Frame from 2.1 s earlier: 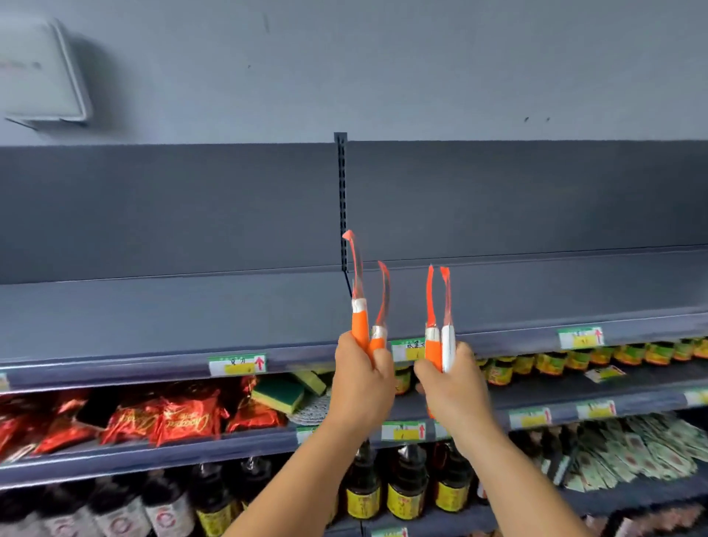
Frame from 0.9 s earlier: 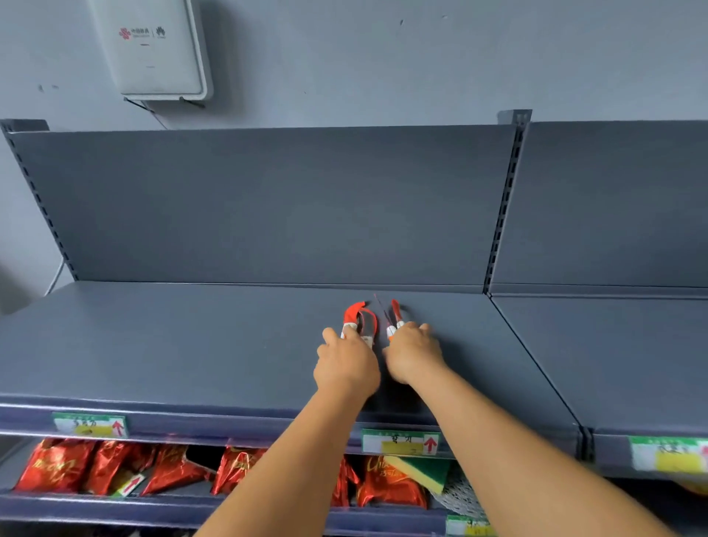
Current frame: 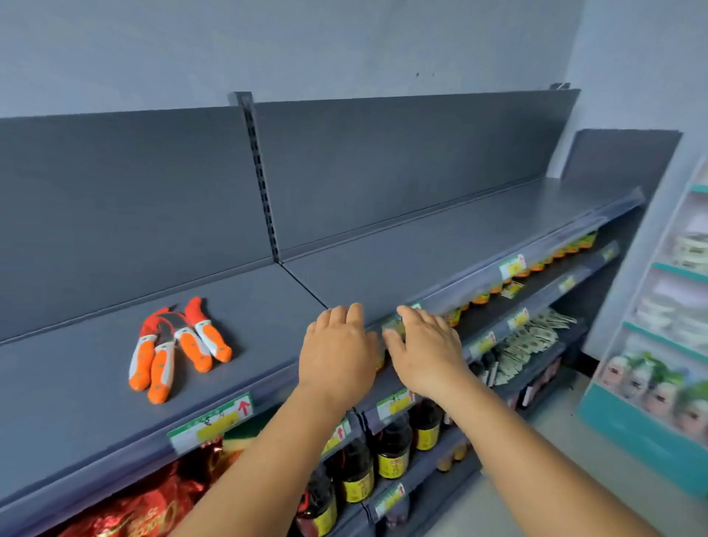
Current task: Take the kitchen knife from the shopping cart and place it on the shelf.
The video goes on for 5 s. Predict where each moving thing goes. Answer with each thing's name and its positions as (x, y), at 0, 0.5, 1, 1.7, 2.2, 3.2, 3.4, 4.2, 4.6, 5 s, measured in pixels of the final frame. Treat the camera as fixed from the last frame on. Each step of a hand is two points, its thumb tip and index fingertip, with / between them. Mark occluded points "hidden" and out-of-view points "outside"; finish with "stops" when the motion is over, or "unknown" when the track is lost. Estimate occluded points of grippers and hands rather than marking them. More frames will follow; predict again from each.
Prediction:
orange-handled curved peeling knife: hidden hidden outside outside outside outside outside outside (524, 283) (295, 293)
orange-handled curved peeling knife: hidden hidden outside outside outside outside outside outside (571, 280) (345, 284)
left hand: (370, 323)/(360, 300) outside/(700, 437) outside outside outside outside outside outside (496, 306)/(500, 320) (300, 323)/(296, 317)
right hand: (387, 323)/(399, 299) outside outside outside outside outside outside outside (539, 304)/(540, 313) (344, 309)/(338, 312)

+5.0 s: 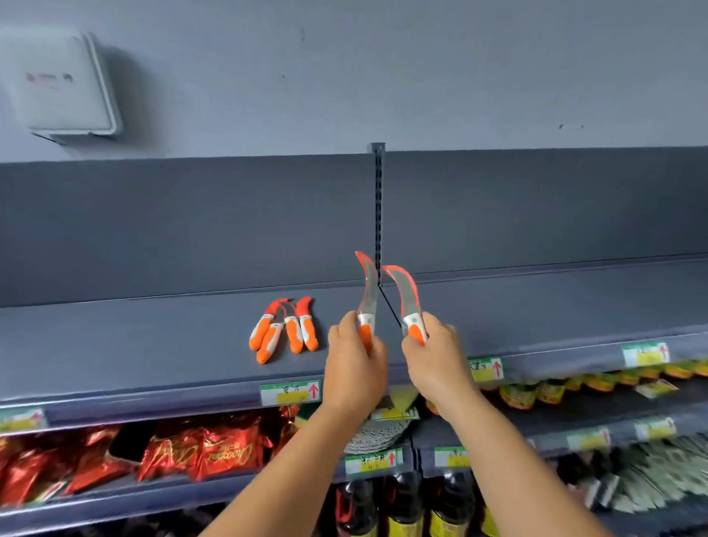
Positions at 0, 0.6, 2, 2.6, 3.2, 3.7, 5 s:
orange-handled curved peeling knife: (367, 308) (286, 307) (284, 328) stops
orange-handled curved peeling knife: (410, 312) (330, 308) (331, 324) stops
left hand: (369, 336)/(369, 331) (287, 321)/(289, 325) (633, 517)/(614, 455) unknown
right hand: (411, 337)/(404, 337) (329, 314)/(331, 309) (652, 532)/(671, 503) unknown

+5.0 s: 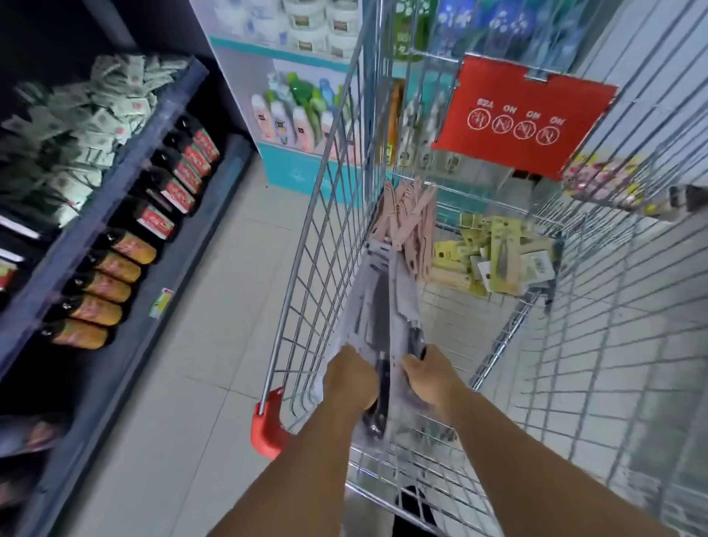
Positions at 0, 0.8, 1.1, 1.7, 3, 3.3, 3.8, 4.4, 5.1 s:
packaged black-handled kitchen knife: (371, 332) (391, 357) (413, 337) hidden hidden hidden hidden hidden hidden
packaged black-handled kitchen knife: (407, 327) (444, 350) (494, 311) hidden hidden hidden hidden hidden hidden
left hand: (361, 367)/(355, 357) (377, 392)/(364, 360) (384, 390)/(373, 368) unknown
right hand: (406, 360)/(404, 368) (456, 401)/(448, 411) (523, 378)/(520, 366) unknown

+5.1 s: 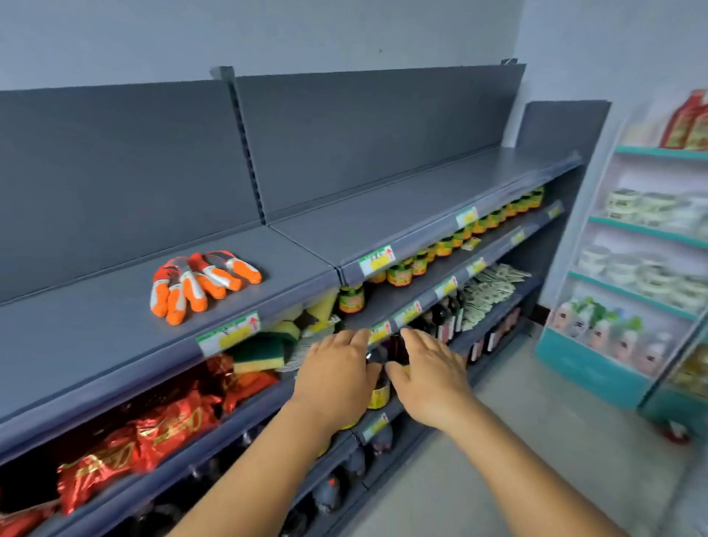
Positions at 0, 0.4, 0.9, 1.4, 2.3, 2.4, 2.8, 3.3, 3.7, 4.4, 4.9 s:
left hand: (380, 357)/(368, 320) (598, 416)/(575, 381) outside outside outside outside outside outside outside outside outside
right hand: (388, 353)/(402, 318) (628, 419)/(641, 396) outside outside outside outside outside outside outside outside outside

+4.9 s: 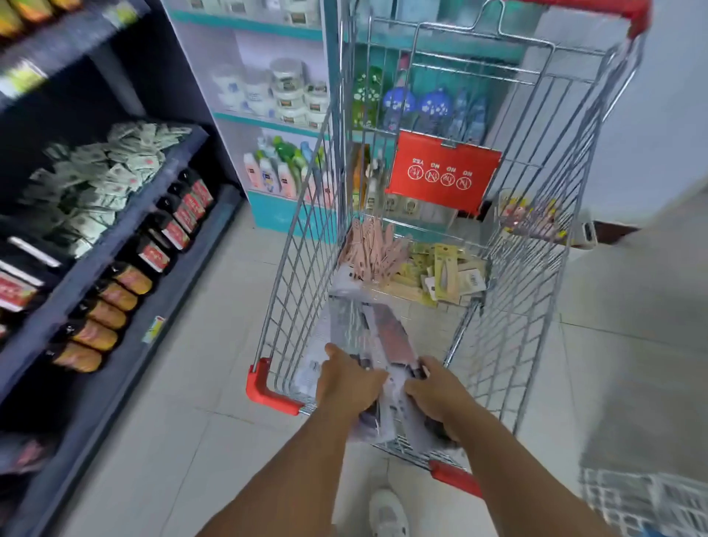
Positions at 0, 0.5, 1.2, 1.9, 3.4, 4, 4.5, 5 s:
packaged black-handled kitchen knife: (352, 349) (296, 326) hidden hidden hidden hidden hidden hidden
packaged black-handled kitchen knife: (402, 365) (379, 304) hidden hidden hidden hidden hidden hidden
left hand: (381, 371)/(337, 351) (340, 342)/(281, 306) unknown
right hand: (412, 383)/(409, 372) (395, 333)/(384, 308) unknown

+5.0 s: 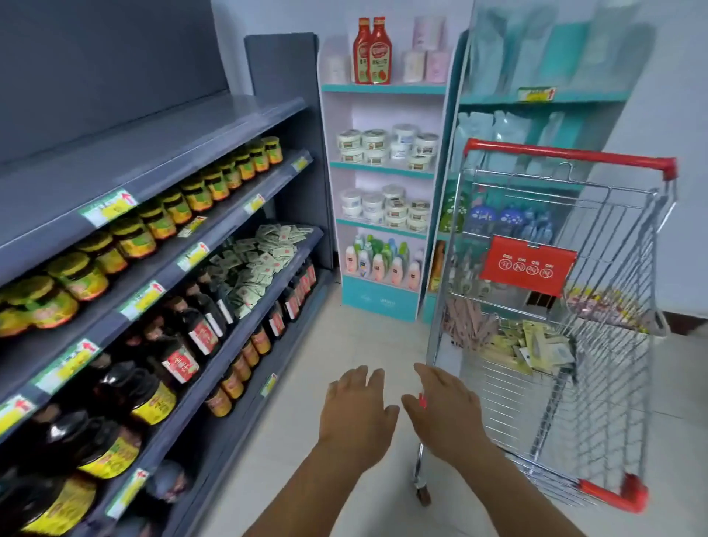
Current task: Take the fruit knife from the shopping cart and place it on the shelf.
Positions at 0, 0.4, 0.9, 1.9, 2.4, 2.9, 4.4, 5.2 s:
packaged black-handled kitchen knife: (448, 360) (448, 360) (448, 360) (451, 372) (455, 378) (458, 383) (450, 294) outside
small bunch of pink fruit knives: hidden hidden (489, 324) (489, 324) (490, 321) (491, 327) (457, 248) outside
left hand: (396, 394)/(382, 356) (471, 355)/(463, 330) (477, 358)/(467, 329) (459, 398)/(439, 367) (467, 395)/(436, 367) (474, 395)/(441, 369) (447, 285)/(460, 290) outside
right hand: (405, 386)/(416, 355) (481, 353)/(490, 340) (503, 353)/(512, 347) (480, 349)/(481, 346) (479, 330)/(496, 327) (491, 340)/(498, 339) (461, 276)/(447, 263) outside

